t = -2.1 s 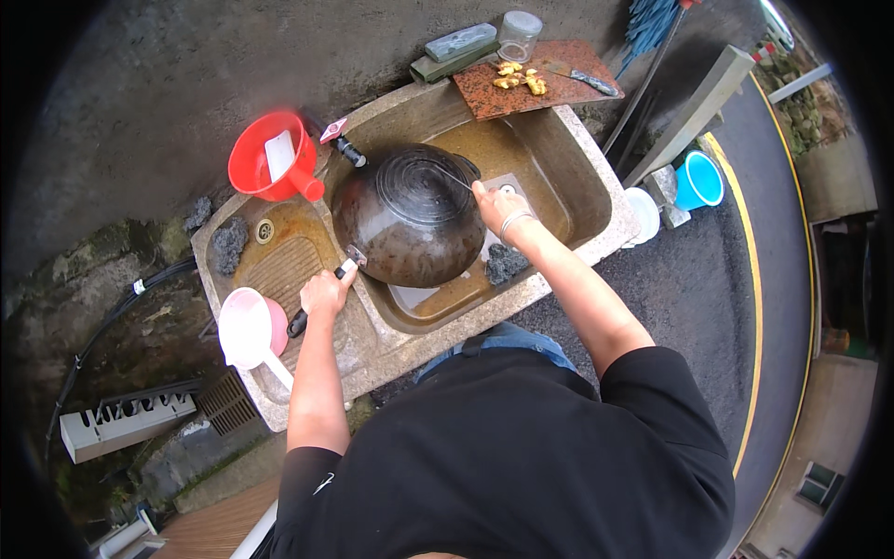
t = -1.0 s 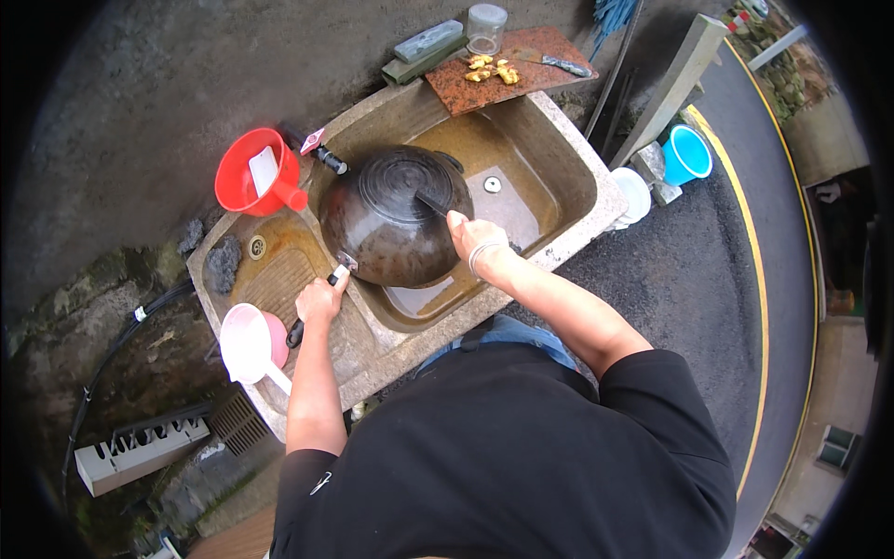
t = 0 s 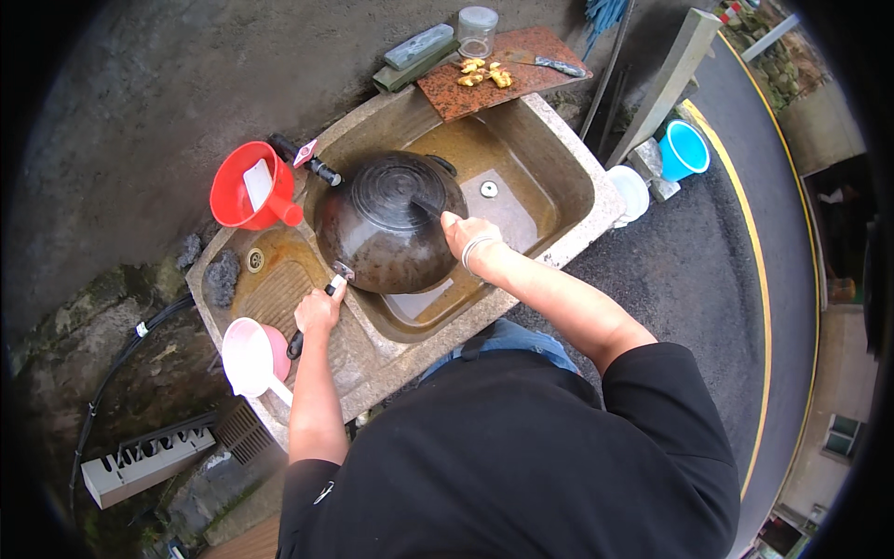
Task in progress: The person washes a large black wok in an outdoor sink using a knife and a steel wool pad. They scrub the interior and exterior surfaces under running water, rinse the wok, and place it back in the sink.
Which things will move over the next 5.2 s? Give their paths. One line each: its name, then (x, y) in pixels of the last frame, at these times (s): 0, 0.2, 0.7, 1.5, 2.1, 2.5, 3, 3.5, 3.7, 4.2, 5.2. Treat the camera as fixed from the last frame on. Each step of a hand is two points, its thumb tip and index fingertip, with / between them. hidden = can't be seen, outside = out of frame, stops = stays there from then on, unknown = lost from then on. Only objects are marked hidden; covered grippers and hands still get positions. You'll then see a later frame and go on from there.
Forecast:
large black-handled knife: (433, 212) (441, 201) (433, 212) (438, 187) (433, 252) (435, 250) hidden hidden hidden hidden (402, 239)
right hand: (456, 229)/(455, 225) (459, 218)/(460, 215) (456, 228)/(457, 225) (458, 204)/(457, 201) (463, 273)/(459, 263) (460, 274)/(461, 269) (451, 274)/(445, 262) (437, 243)/(427, 234) (430, 251)/(423, 243) (419, 249)/(417, 243) (419, 245)/(425, 239)

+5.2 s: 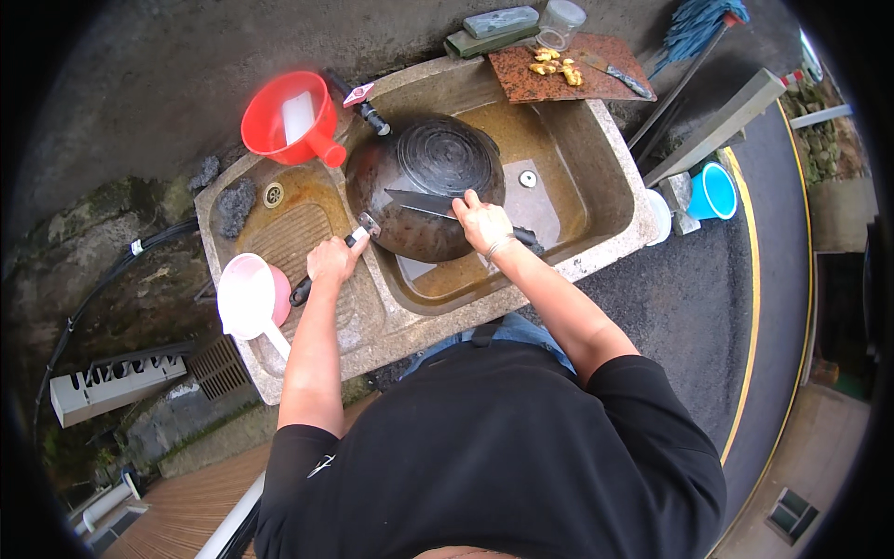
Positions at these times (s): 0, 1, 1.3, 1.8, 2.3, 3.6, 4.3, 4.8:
large black-handled knife: (437, 207) (428, 207) (438, 204) (442, 214) (436, 208) (428, 202) (424, 199) (417, 196)
right hand: (454, 217)/(461, 213) (448, 214)/(451, 209) (454, 209)/(460, 203) (456, 218)/(464, 212) (452, 218)/(461, 211) (443, 208)/(454, 202) (443, 203)/(450, 200) (439, 196)/(443, 197)

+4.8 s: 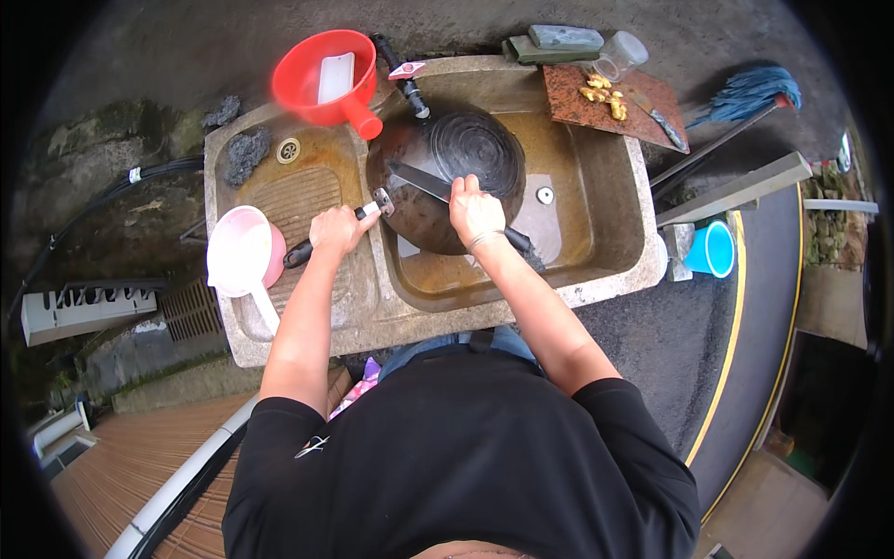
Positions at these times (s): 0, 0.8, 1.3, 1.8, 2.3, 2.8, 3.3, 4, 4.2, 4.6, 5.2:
large black wok: (446, 176) (442, 179) (441, 177) (439, 178) (459, 195) (481, 198) (450, 203) (450, 215) stops
large black-handled knife: (436, 187) (543, 207) (482, 220) (504, 172) (532, 210) (629, 230) (559, 206) (474, 118) (450, 113) (429, 121) (440, 124)
left hand: (380, 213)/(345, 223) (373, 213)/(336, 219) (373, 213)/(336, 219) (374, 215)/(340, 222) (409, 263)/(376, 255) (420, 290)/(409, 285) (365, 277)/(360, 258) (363, 289)/(354, 264) (386, 207)/(386, 181) (409, 82)/(414, 72) (405, 79)/(423, 54)
right hand: (459, 194)/(462, 195) (530, 217)/(538, 208) (489, 227)/(496, 224) (512, 189)/(513, 189) (534, 229)/(536, 225) (596, 246)/(602, 239) (553, 231)/(553, 215) (490, 133)/(477, 129) (473, 123)/(455, 125) (455, 130)/(439, 133) (450, 131)/(442, 136)

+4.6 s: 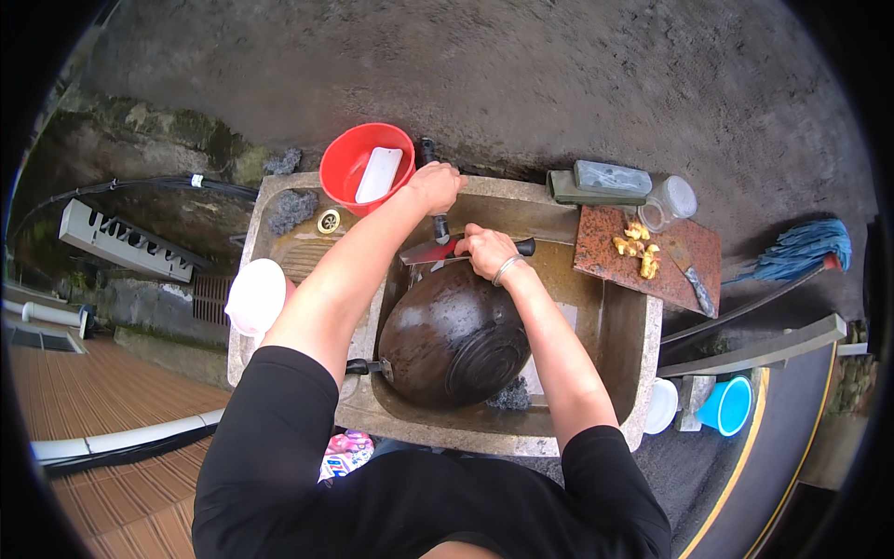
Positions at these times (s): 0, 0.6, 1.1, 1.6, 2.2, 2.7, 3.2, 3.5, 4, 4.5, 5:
large black wok: (454, 334) (454, 334) (454, 334) (454, 334) (457, 331) (460, 293) (459, 302) (454, 315) (446, 313) (452, 321) (456, 325)
large black-handled knife: (443, 250) (452, 258) (456, 257) (428, 277) (577, 343) stops
steel wool pad: (510, 395) (510, 395) (510, 395) (510, 395) (510, 395) (498, 393) (518, 332) (515, 276) (501, 248) (490, 247) (508, 266)
left hand: (450, 194)/(459, 184) (449, 188)/(472, 167) (428, 238)/(443, 223) (435, 249)/(425, 233) (369, 370)/(348, 355) (376, 327)/(353, 321) (381, 343)/(355, 336) (378, 371)/(352, 364) (370, 365)/(342, 357) (377, 364)/(349, 358) (380, 361)/(353, 352)
right hand: (478, 256)/(462, 255) (471, 257)/(464, 258) (485, 260)/(476, 256) (481, 264)/(476, 260) (575, 358)/(586, 347) (497, 405)/(507, 370) (520, 335)/(528, 308) (508, 276)/(528, 272) (496, 253)/(513, 250) (493, 249)/(510, 254) (509, 262)/(527, 270)

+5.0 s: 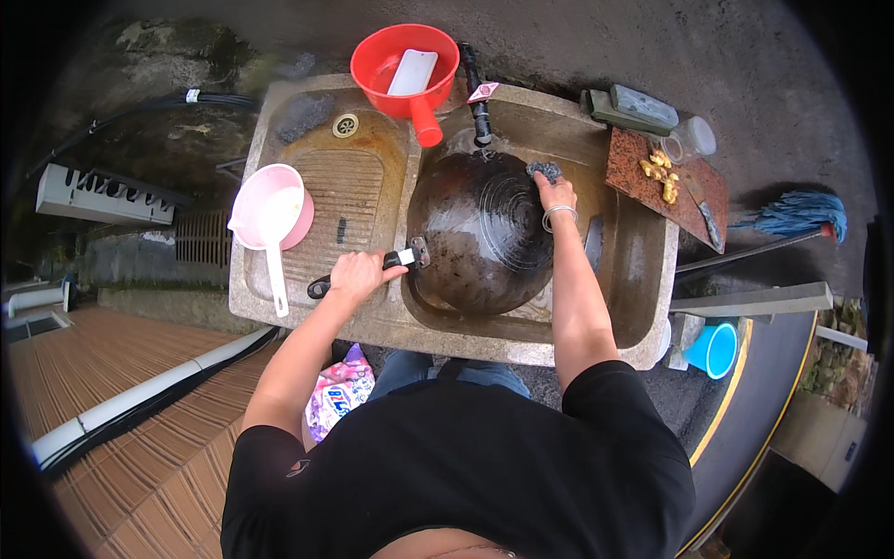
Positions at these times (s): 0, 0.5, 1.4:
large black wok: (481, 233) (501, 229) (511, 220)
steel wool pad: (543, 172) (604, 246) (597, 215)
left hand: (404, 271)/(373, 264) (420, 273)/(387, 296) (438, 318)/(430, 310)
right hand: (536, 173)/(549, 183) (583, 247)/(588, 254) (576, 216)/(588, 205)

